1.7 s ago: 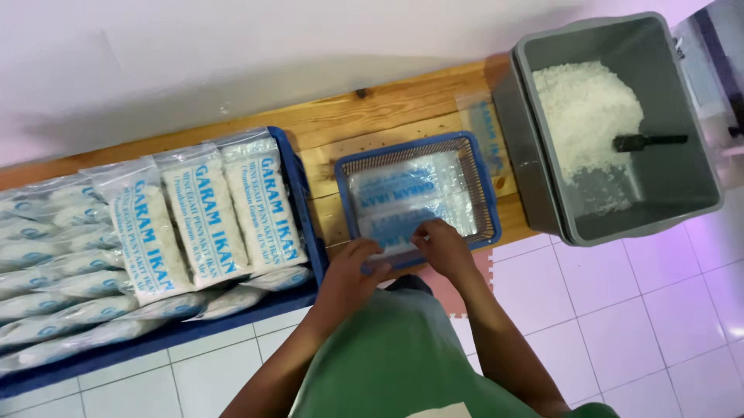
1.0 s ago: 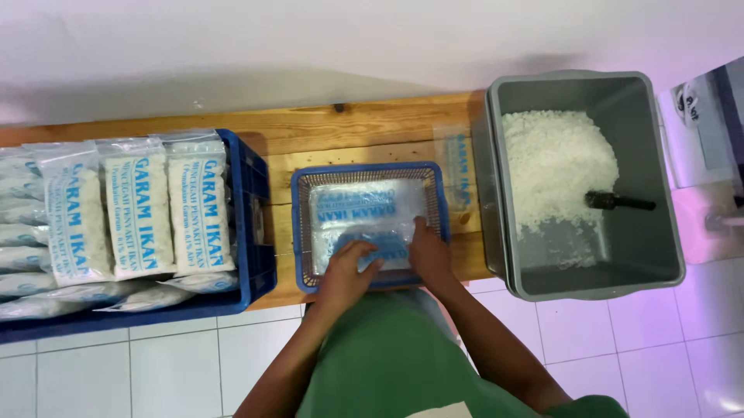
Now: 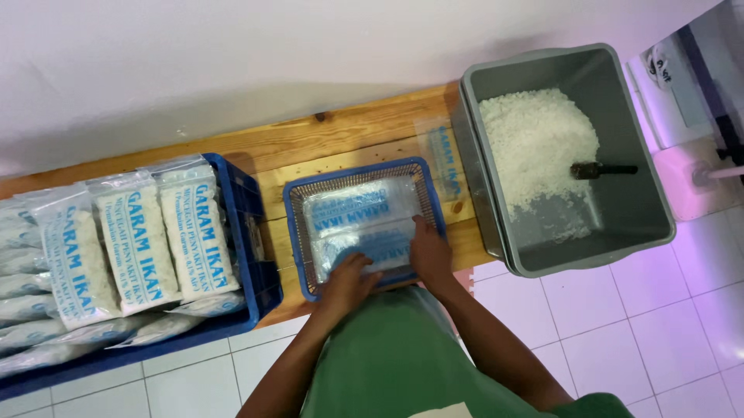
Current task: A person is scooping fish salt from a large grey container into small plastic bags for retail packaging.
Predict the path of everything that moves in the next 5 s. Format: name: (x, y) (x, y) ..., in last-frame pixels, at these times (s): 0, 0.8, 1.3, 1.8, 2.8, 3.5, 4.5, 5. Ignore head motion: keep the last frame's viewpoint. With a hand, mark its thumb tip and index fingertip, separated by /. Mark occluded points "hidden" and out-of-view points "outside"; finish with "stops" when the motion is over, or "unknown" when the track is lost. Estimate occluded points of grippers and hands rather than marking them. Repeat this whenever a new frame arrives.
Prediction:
clear plastic bag with blue print: (370, 245) (407, 234) (458, 221) (481, 220) (491, 223) (479, 236) (501, 216) (484, 221)
small black scoop: (598, 171) (598, 171) (598, 171) (598, 171) (594, 173) (492, 217) (597, 200) (595, 188)
left hand: (379, 275)/(372, 264) (449, 273)/(425, 214) (538, 245)/(528, 191) (559, 245)/(567, 196) (595, 234)/(562, 191) (582, 236)/(546, 204) (590, 222)/(560, 191) (564, 223)/(533, 200)
right hand: (416, 239)/(417, 218) (441, 246)/(442, 217) (533, 232)/(537, 205) (570, 229)/(574, 205) (608, 180)/(614, 178) (509, 233)/(508, 228) (628, 203)/(630, 190) (618, 187)/(631, 186)

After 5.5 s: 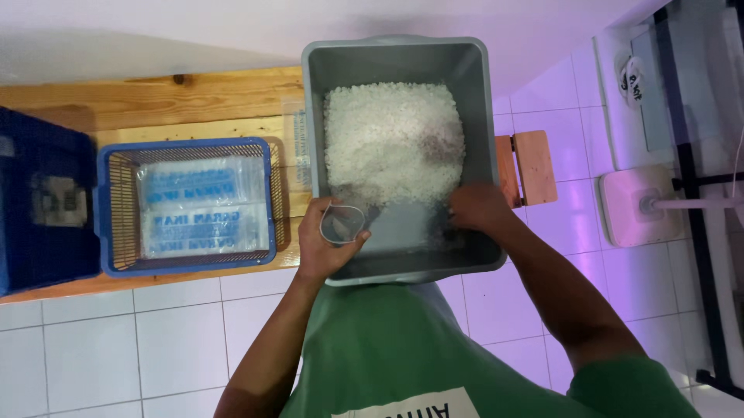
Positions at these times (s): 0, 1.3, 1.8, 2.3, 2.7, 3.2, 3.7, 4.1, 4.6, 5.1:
small black scoop: (448, 217) (434, 208) (433, 197) (432, 186) (436, 187) (423, 229) (417, 201) (380, 235) (362, 211) (421, 182)
right hand: (453, 218)/(470, 221) (429, 214)/(424, 187) (428, 215)/(423, 199) (440, 180)/(445, 173) (446, 178)/(450, 172) (430, 206)/(434, 204) (430, 205)/(437, 198) (395, 247)/(403, 245) (368, 226)/(376, 226) (452, 193)/(448, 182)

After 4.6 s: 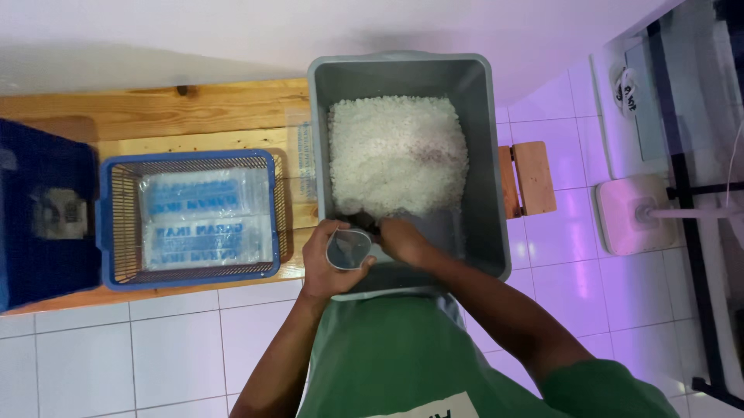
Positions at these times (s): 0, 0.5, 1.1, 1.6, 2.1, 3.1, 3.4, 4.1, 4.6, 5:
clear plastic bag with blue print: (349, 246) (361, 235) (363, 239) (357, 242) (359, 242) (357, 243) (362, 239) (362, 239) (363, 241) (356, 242)
small black scoop: (365, 223) (428, 198) (378, 237) (426, 243) (391, 208) (377, 239) (435, 207) (408, 199) (440, 216) (370, 243)
right hand: (371, 238)/(379, 238) (458, 209)/(454, 198) (404, 238)/(409, 239) (440, 254)/(447, 254) (403, 219)/(408, 211) (409, 249)/(415, 243) (465, 223)/(470, 212) (425, 213)/(429, 205) (466, 223)/(470, 211) (396, 241)/(402, 242)

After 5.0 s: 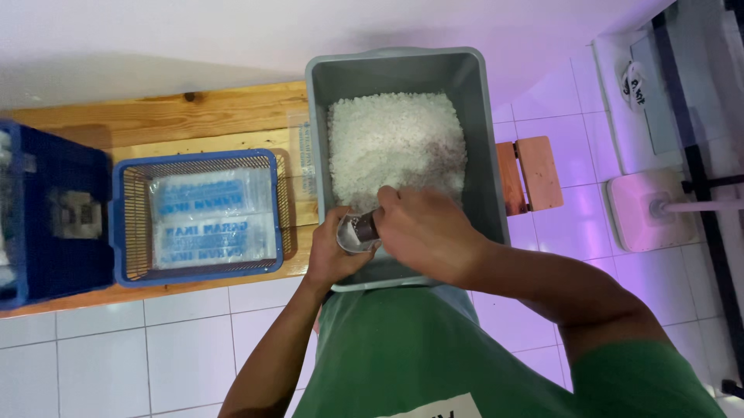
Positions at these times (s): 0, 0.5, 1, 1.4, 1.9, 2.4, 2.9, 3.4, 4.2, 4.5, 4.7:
small black scoop: (365, 228) (414, 213) (370, 209) (408, 202) (382, 223) (401, 208) (437, 214) (432, 195) (367, 229) (401, 208) (447, 219)
right hand: (391, 225)/(396, 225) (437, 222)/(450, 225) (382, 225)/(386, 215) (430, 210)/(427, 202) (410, 230)/(419, 218) (433, 221)/(443, 212) (449, 230)/(452, 235) (452, 212)/(458, 196) (384, 232)/(399, 234) (431, 215)/(443, 211) (463, 234)/(471, 245)

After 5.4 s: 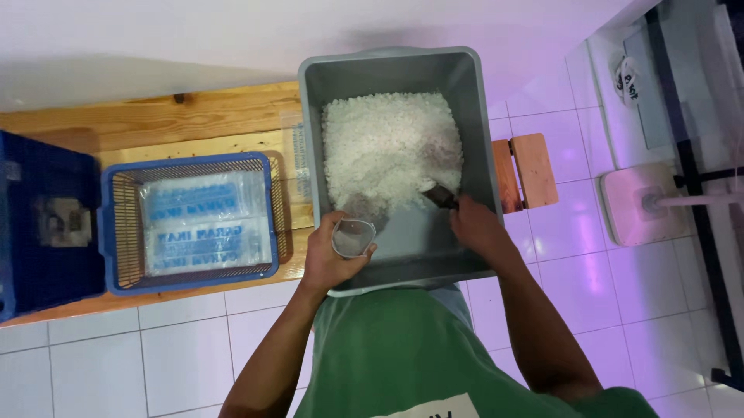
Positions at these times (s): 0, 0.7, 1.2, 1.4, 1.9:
small black scoop: (439, 195) (377, 237) (411, 204) (435, 223) (416, 193)
right hand: (452, 214)/(461, 210) (396, 246)/(415, 239) (435, 217)/(448, 208) (452, 232)/(458, 239) (429, 206)/(437, 193)

